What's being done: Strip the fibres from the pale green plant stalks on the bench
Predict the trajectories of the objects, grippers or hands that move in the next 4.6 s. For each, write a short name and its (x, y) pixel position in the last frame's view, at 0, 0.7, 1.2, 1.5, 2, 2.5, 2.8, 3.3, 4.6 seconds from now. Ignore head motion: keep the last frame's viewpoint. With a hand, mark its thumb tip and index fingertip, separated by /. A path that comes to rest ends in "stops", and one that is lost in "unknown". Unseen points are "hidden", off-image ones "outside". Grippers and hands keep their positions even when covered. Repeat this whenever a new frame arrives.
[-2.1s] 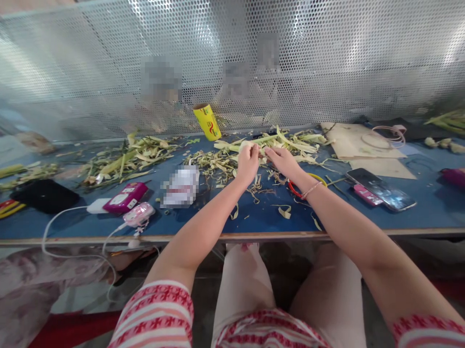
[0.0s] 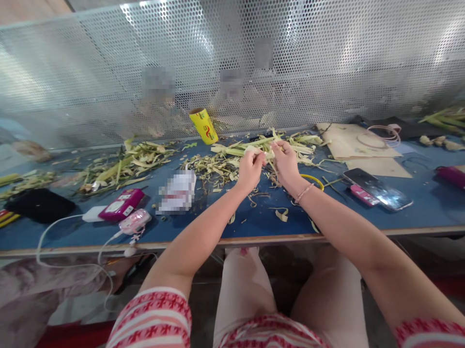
pale green fibrous stalk piece: (268, 154) (265, 156) (267, 155) (265, 156) (268, 155) (267, 157) stops
left hand: (263, 153)/(263, 156) (253, 145)/(252, 154) (260, 147)/(257, 155) (253, 147)/(252, 156) (257, 154)/(259, 157) (262, 155)/(262, 152) (258, 148)/(259, 157) (267, 158)/(267, 163) (266, 159)/(266, 163)
right hand: (271, 141)/(274, 146) (267, 142)/(272, 147) (271, 140)/(274, 146) (267, 142)/(273, 148) (273, 143)/(276, 148) (269, 148)/(274, 152) (265, 152)/(270, 155) (268, 154)/(269, 158) (270, 152)/(269, 152)

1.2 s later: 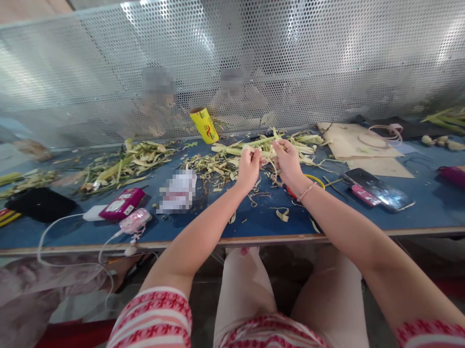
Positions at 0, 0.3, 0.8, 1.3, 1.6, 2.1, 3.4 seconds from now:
left hand: (261, 146)/(258, 154) (254, 147)/(253, 156) (258, 154)/(260, 157) (263, 155)/(263, 151) (259, 147)/(260, 157) (268, 158)/(268, 162) (267, 159)/(267, 163)
right hand: (272, 140)/(275, 146) (268, 142)/(273, 147) (274, 142)/(277, 147) (270, 148)/(275, 152) (266, 152)/(270, 155) (268, 154)/(270, 157) (271, 151)/(270, 151)

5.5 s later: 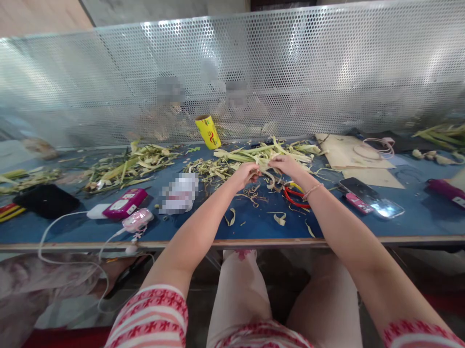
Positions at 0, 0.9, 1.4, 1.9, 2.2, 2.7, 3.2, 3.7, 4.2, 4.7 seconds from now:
left hand: (261, 168)/(258, 170) (266, 161)/(267, 177) (260, 164)/(261, 178) (266, 162)/(264, 176) (266, 164)/(264, 175) (265, 165)/(264, 172) (260, 161)/(264, 170) (264, 171)/(265, 167) (266, 168)/(264, 164) (266, 170)/(262, 165)
right hand: (267, 163)/(271, 166) (262, 164)/(261, 172) (267, 166)/(270, 174) (262, 161)/(264, 164) (264, 156)/(265, 159) (264, 155)/(268, 159) (262, 163)/(267, 166) (264, 164)/(267, 166) (271, 164)/(260, 159) (267, 161)/(264, 162)

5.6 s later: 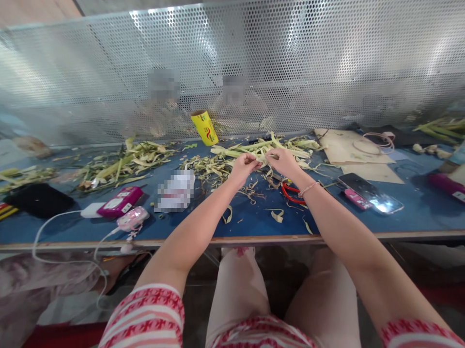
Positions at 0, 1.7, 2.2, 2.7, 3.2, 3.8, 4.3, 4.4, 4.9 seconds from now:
left hand: (259, 161)/(254, 160) (259, 160)/(259, 152) (255, 156)/(255, 148) (253, 157)/(256, 150) (249, 156)/(249, 142) (245, 153)/(244, 145) (253, 156)/(253, 153) (255, 157)/(255, 155) (255, 159)/(259, 158)
right hand: (268, 158)/(264, 161) (275, 154)/(268, 154) (262, 160)/(257, 161) (260, 159)/(258, 158) (263, 159)/(263, 161) (264, 168)/(265, 169) (264, 157)/(267, 161) (261, 158)/(263, 162) (264, 150)/(270, 156)

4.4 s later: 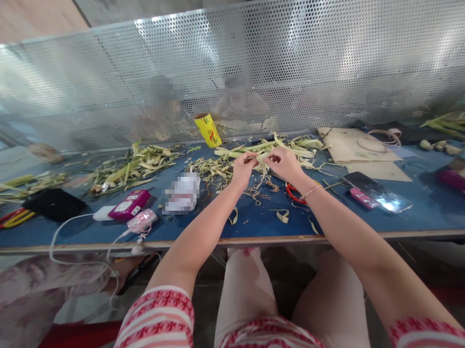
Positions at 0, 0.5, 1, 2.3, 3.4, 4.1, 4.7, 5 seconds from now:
pale green fibrous stalk piece: (262, 159) (265, 160) (272, 154) (264, 163) (263, 160) (266, 161) (261, 160) (259, 160)
left hand: (259, 158)/(259, 155) (258, 160)/(262, 159) (261, 165)/(266, 161) (256, 166)/(264, 166) (260, 160)/(256, 163) (265, 162)/(261, 160) (255, 155)/(252, 154) (253, 153)/(249, 152)
right hand: (265, 159)/(267, 163) (268, 150)/(273, 157) (292, 143)/(293, 146) (270, 172)/(269, 159) (272, 164)/(267, 159) (274, 157)/(271, 151) (266, 157)/(269, 150) (263, 166)/(263, 156)

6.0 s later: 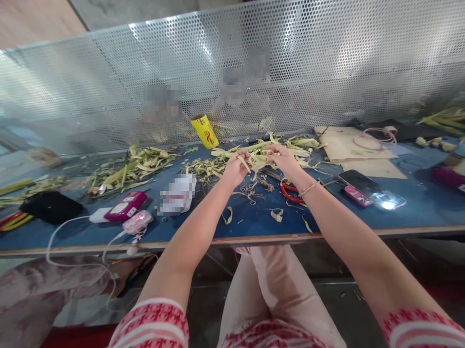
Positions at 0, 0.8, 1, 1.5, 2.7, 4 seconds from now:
left hand: (248, 155)/(246, 152) (258, 162)/(255, 155) (257, 167)/(257, 156) (258, 158)/(256, 158) (255, 154)/(250, 158) (250, 154)/(249, 155)
right hand: (270, 158)/(263, 150) (261, 158)/(257, 163) (259, 161)/(259, 163) (263, 151)/(265, 154) (262, 151)/(267, 159) (267, 151)/(268, 152)

